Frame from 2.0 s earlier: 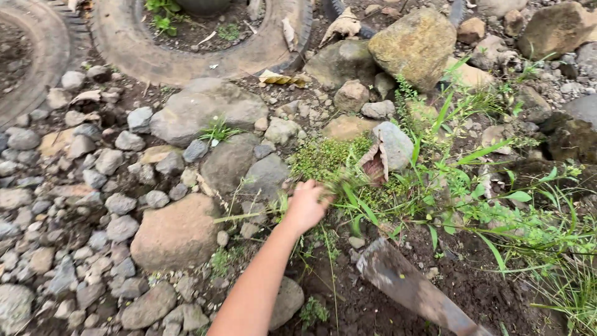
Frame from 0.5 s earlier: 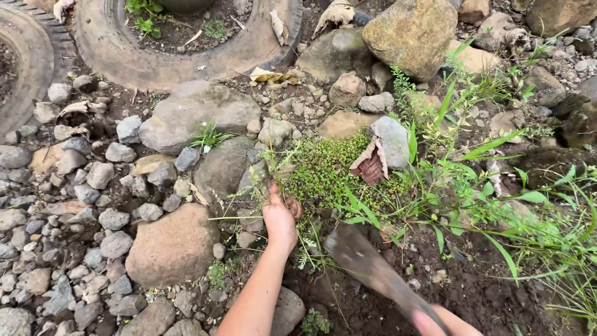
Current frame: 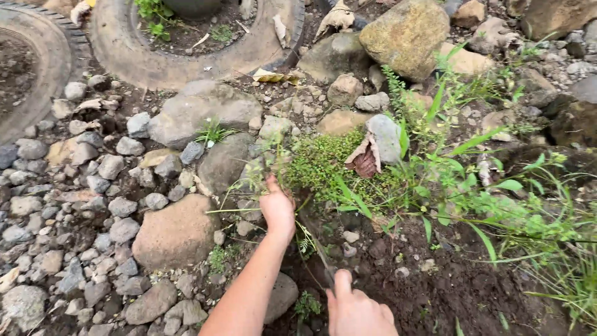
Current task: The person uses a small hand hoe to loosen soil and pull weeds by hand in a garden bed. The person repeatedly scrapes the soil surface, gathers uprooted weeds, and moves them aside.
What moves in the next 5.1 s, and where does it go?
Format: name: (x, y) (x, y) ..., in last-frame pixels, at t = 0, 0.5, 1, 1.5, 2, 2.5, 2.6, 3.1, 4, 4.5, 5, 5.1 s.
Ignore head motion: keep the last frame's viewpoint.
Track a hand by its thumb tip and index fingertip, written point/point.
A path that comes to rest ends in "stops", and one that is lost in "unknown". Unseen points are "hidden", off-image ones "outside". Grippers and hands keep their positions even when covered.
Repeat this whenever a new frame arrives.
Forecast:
flat metal weeding blade with dark handle: (322, 257) (342, 246) (323, 240) (365, 255) (381, 286) (361, 280) (366, 284) (385, 282) (378, 275) (376, 275) (497, 331) (491, 333)
bunch of long grassy weeds: (274, 177) (278, 181) (269, 182) (174, 185) (278, 248) (200, 215) (201, 226) (311, 241) (280, 201) (264, 170) (446, 267) (457, 248)
left hand: (269, 179)/(284, 194) (270, 180)/(286, 196) (262, 185)/(278, 202) (179, 199)/(200, 230) (283, 273)/(263, 265) (213, 237)/(215, 241) (209, 237)/(207, 225) (293, 254)/(291, 226) (286, 214)/(271, 208) (261, 187)/(256, 182) (429, 266)/(432, 251) (436, 239)/(443, 224)
right hand: (337, 300)/(350, 287) (343, 263)/(346, 274) (335, 273)/(346, 267) (387, 302)/(392, 300) (407, 324)/(416, 319) (388, 319)/(396, 317) (392, 317)/(400, 314) (405, 317)/(415, 316) (400, 313)/(410, 311) (406, 317)/(414, 315) outside outside

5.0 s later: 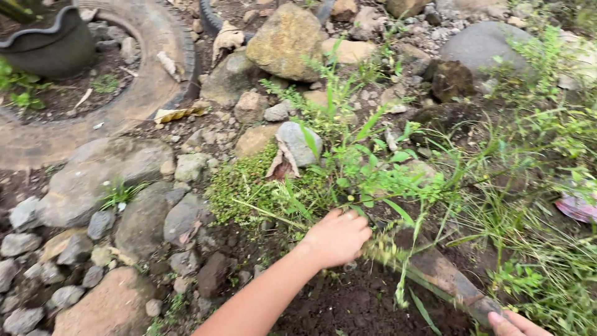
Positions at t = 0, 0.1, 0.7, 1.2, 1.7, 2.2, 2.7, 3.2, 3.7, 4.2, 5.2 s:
flat metal weeding blade with dark handle: (446, 278) (442, 281) (415, 249) (393, 225) (419, 254) (361, 235) (389, 221) (387, 227) (425, 238) (406, 237) (389, 210)
bunch of long grassy weeds: (371, 245) (380, 221) (305, 212) (304, 213) (316, 200) (317, 178) (323, 181) (314, 189) (305, 187) (298, 191) (294, 178)
left hand: (357, 250)/(357, 233) (361, 219)/(364, 203) (340, 205)/(337, 200) (340, 215)/(336, 212) (337, 205)/(331, 205) (329, 195)/(324, 195) (332, 196)/(325, 198) (323, 191)/(320, 191) (316, 193)/(315, 197) (308, 193)/(312, 204) (329, 186)/(337, 170)
right hand: (479, 318)/(477, 317) (479, 320)/(479, 318) (431, 271)/(446, 273) (406, 241)/(420, 251) (452, 284)/(455, 292) (380, 274)/(388, 271) (402, 253)/(403, 254) (407, 250)/(405, 267) (434, 257)/(426, 250) (433, 258)/(436, 274) (400, 227)/(415, 233)

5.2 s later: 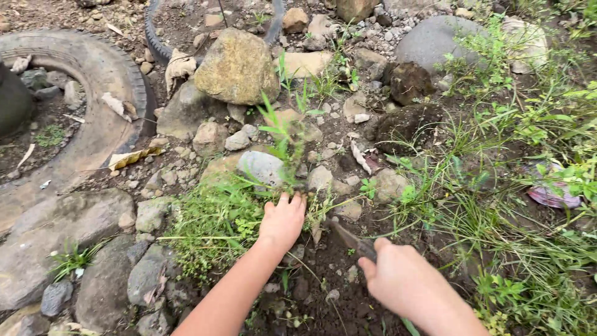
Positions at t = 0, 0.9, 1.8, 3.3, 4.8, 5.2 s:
flat metal weeding blade with dark handle: (353, 241) (360, 242) (401, 277) (363, 238) hidden hidden
bunch of long grassy weeds: (257, 213) (228, 197) (240, 302) (166, 296) hidden hidden
curled dry brown leaf: (236, 208) (236, 208) (236, 208) (206, 256) hidden hidden
left hand: (295, 215)/(301, 196) (246, 219)/(236, 208) (293, 305)/(270, 279) (200, 271)/(198, 267) unknown
right hand: (365, 260)/(382, 262) (376, 265)/(393, 260) (433, 299)/(453, 308) (401, 263)/(416, 273) unknown

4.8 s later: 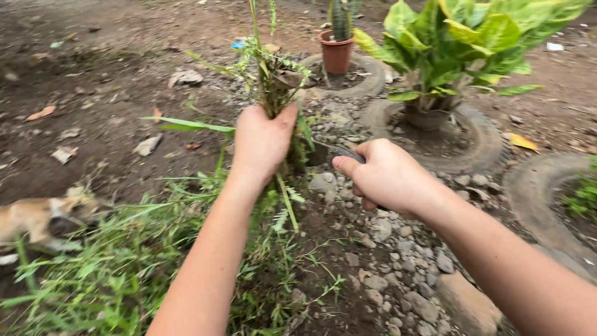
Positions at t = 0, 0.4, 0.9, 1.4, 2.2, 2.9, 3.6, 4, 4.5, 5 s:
flat metal weeding blade with dark handle: (338, 151) (275, 198) (385, 168) outside outside outside outside outside outside outside
bunch of long grassy weeds: (272, 93) (179, 234) hidden hidden hidden hidden hidden hidden hidden hidden
left hand: (293, 108)/(287, 121) (208, 244)/(169, 228) (326, 171)/(318, 167) outside/(591, 185) outside outside outside outside outside outside
right hand: (332, 160)/(348, 173) (294, 202)/(308, 218) (402, 175)/(414, 195) outside outside outside outside outside outside outside

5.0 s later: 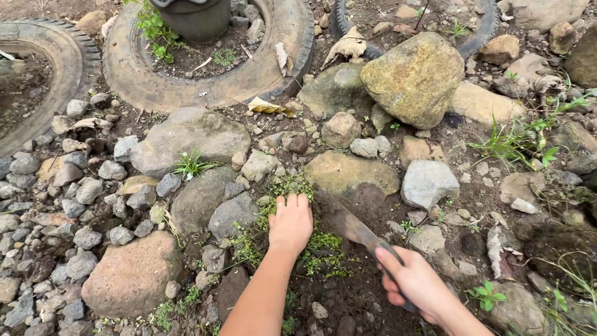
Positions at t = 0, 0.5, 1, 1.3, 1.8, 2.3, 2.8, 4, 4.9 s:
flat metal weeding blade with dark handle: (354, 229) (338, 261) (380, 273) (402, 296) (337, 273) (415, 292) (400, 303) (329, 266) (325, 218)
mat of tiny-leaved green weeds: (285, 213) (270, 236) (276, 233) (265, 240) (258, 240) (256, 259) (256, 259) (256, 257) (251, 258)
left hand: (308, 209)/(302, 203) (295, 254)/(287, 245) (335, 239)/(329, 220) (318, 255)/(315, 240) (281, 267)/(279, 261) (342, 261)/(328, 239) (325, 274)/(330, 265) (271, 262)/(268, 255) (279, 194)/(276, 186)
right hand: (379, 250)/(383, 271) (379, 306)/(384, 301) (424, 311)/(424, 331) (439, 326)/(436, 331) (363, 324)/(371, 312) outside/(424, 334) outside (364, 292)/(371, 294) (350, 244)/(354, 258)

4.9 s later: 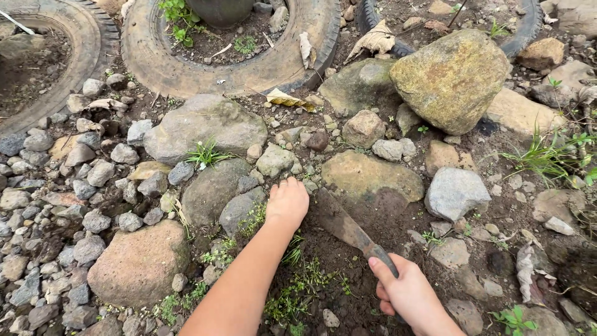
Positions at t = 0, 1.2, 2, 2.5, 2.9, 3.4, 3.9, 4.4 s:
flat metal weeding blade with dark handle: (349, 230) (357, 260) (383, 298) (381, 281) (360, 312) (379, 304) (327, 328) (363, 318)
mat of tiny-leaved green weeds: (285, 271) (285, 271) (264, 305) outside outside outside outside outside
left hand: (298, 198)/(296, 189) (320, 250)/(306, 240) (292, 316)/(278, 284) outside/(249, 322) outside/(294, 330) outside/(289, 329) outside/(200, 315) outside
right hand: (375, 261)/(379, 276) (389, 288)/(398, 307) outside (413, 327)/(421, 332) outside outside outside outside

